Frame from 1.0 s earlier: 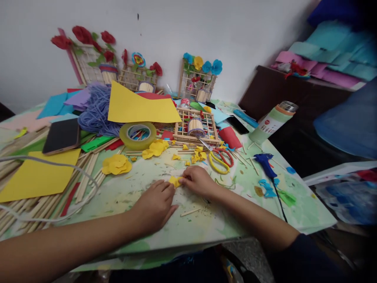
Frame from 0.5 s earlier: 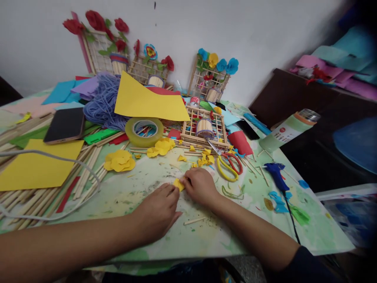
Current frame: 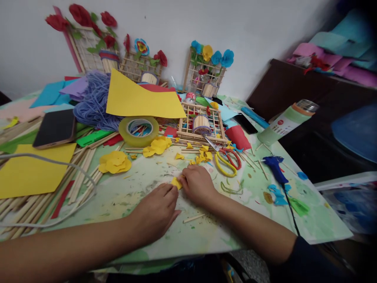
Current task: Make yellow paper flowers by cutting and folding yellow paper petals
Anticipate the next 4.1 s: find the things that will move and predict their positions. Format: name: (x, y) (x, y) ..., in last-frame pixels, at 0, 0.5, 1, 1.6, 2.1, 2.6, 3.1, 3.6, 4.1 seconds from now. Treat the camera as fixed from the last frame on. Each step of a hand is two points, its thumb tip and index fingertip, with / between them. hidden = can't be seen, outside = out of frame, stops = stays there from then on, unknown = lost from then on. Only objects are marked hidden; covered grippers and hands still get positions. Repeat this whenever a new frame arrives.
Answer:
left hand: (180, 210)/(178, 194) (179, 209)/(179, 193) (178, 196)/(177, 193) (174, 185)/(175, 185) (173, 193)/(175, 191) (176, 199)/(176, 192) stops
right hand: (180, 178)/(185, 181) (181, 177)/(185, 175) (183, 187)/(179, 187) (183, 184)/(177, 185) (181, 188)/(181, 189) (180, 182)/(184, 185) (181, 180)/(184, 184) stops

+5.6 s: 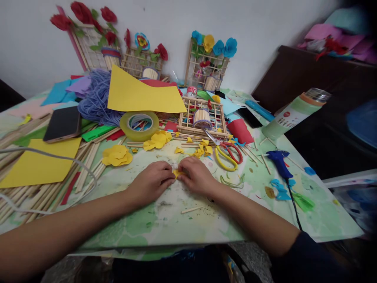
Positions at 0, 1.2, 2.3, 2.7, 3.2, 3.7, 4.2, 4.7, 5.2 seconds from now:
small yellow paper flower piece: (176, 173) (178, 177) (182, 176) (182, 177) (183, 172) (188, 162) (171, 151) (166, 146) (168, 152)
scissors with yellow and red handles: (224, 153) (224, 153) (224, 153) (224, 153) (224, 153) (224, 153) (219, 148) (196, 162) (191, 173)
left hand: (174, 179)/(175, 180) (174, 183)/(174, 183) (177, 193)/(178, 183) (179, 185)/(176, 184) (180, 175)/(177, 178) (185, 164)/(184, 161) (168, 154)/(167, 151) (168, 151)/(163, 149) (174, 158)/(168, 153)
right hand: (179, 177)/(179, 172) (179, 178)/(182, 181) (185, 171)/(187, 172) (183, 179)/(181, 177) (181, 176)/(183, 174) (200, 154)/(203, 162) (221, 153)/(226, 145) (194, 168)/(194, 155) (184, 181)/(187, 163)

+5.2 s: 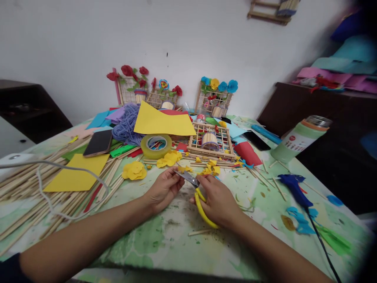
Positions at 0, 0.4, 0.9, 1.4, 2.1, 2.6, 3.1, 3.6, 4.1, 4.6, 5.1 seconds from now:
left hand: (184, 174)/(179, 170) (185, 174)/(183, 170) (185, 174)/(184, 171) (185, 174)/(184, 170) (184, 175)/(181, 175) (183, 177)/(181, 177) (182, 178)/(177, 180) (180, 172)/(177, 167) (183, 175)/(180, 169) (183, 176)/(180, 171) (183, 176)/(179, 173)
right hand: (192, 198)/(195, 181) (192, 198)/(195, 181) (192, 198)/(195, 184) (192, 198)/(195, 185) (193, 198)/(197, 190) (195, 199)/(199, 194) (194, 198)/(202, 194) (194, 198)/(198, 183) (192, 200)/(196, 183) (192, 201)/(196, 184) (192, 201)/(196, 187)

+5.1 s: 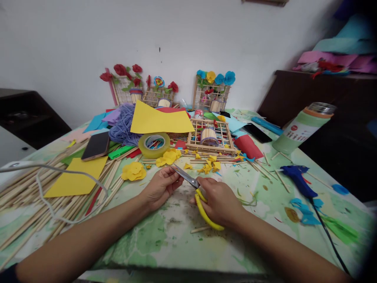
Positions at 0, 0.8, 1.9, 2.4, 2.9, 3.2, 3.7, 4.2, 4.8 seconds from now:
scissors with yellow and red handles: (200, 191) (200, 192) (226, 166) (223, 164) (202, 186) (201, 186) (201, 187) stops
left hand: (182, 174)/(178, 171) (181, 175)/(178, 173) (179, 173)/(179, 169) (179, 173)/(178, 166) (175, 171)/(172, 164) (175, 172)/(174, 162) (176, 173)/(175, 164) stops
right hand: (193, 198)/(196, 184) (194, 199)/(196, 185) (222, 166)/(228, 162) (217, 166)/(222, 160) (200, 192)/(199, 175) (200, 192)/(199, 174) (197, 193)/(198, 175) stops

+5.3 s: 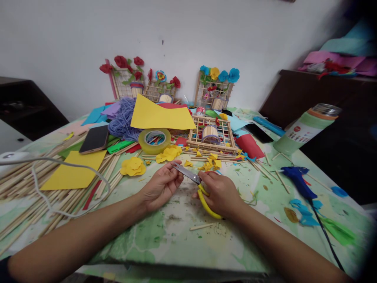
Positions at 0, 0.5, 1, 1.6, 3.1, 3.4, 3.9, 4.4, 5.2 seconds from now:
small yellow paper flower piece: (175, 166) (179, 168) (191, 191) (190, 192) (195, 191) (191, 188) (194, 192) (197, 193) (192, 191)
scissors with yellow and red handles: (201, 187) (215, 169) (233, 159) (239, 166) stops
left hand: (179, 171)/(179, 162) (179, 169)/(178, 164) (195, 197)/(192, 191) (196, 199)/(194, 194) (195, 198)/(191, 196) (195, 194)/(196, 186) (195, 195)/(184, 203) (195, 194)/(195, 193) (194, 188)/(184, 195)
right hand: (196, 192)/(198, 176) (212, 173)/(216, 165) (233, 163)/(236, 159) (193, 191)/(198, 200) (200, 186)/(197, 191) (196, 188)/(196, 192) (198, 184)/(199, 189) (198, 185)/(199, 189) (188, 201)/(192, 184)

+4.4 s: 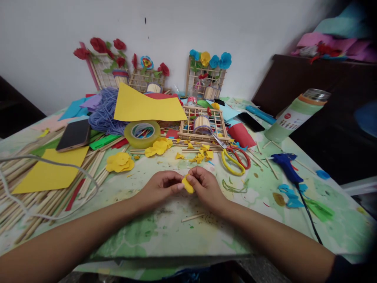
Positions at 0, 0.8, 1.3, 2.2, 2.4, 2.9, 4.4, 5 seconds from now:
small yellow paper flower piece: (187, 185) (183, 183) (184, 181) (182, 181) (182, 182) (161, 148) (162, 144) (162, 144)
left hand: (185, 186)/(186, 186) (184, 180)/(175, 188) (183, 180)/(173, 189) (183, 180)/(181, 182) (183, 181)/(181, 183) (159, 152)/(157, 158) (183, 180)/(185, 165) (203, 180)/(209, 167)
right hand: (188, 177)/(189, 181) (177, 194)/(182, 177) (187, 176)/(185, 180) (190, 177)/(187, 172) (191, 177)/(188, 171) (195, 169)/(193, 166) (214, 157)/(212, 150) (213, 158)/(211, 156)

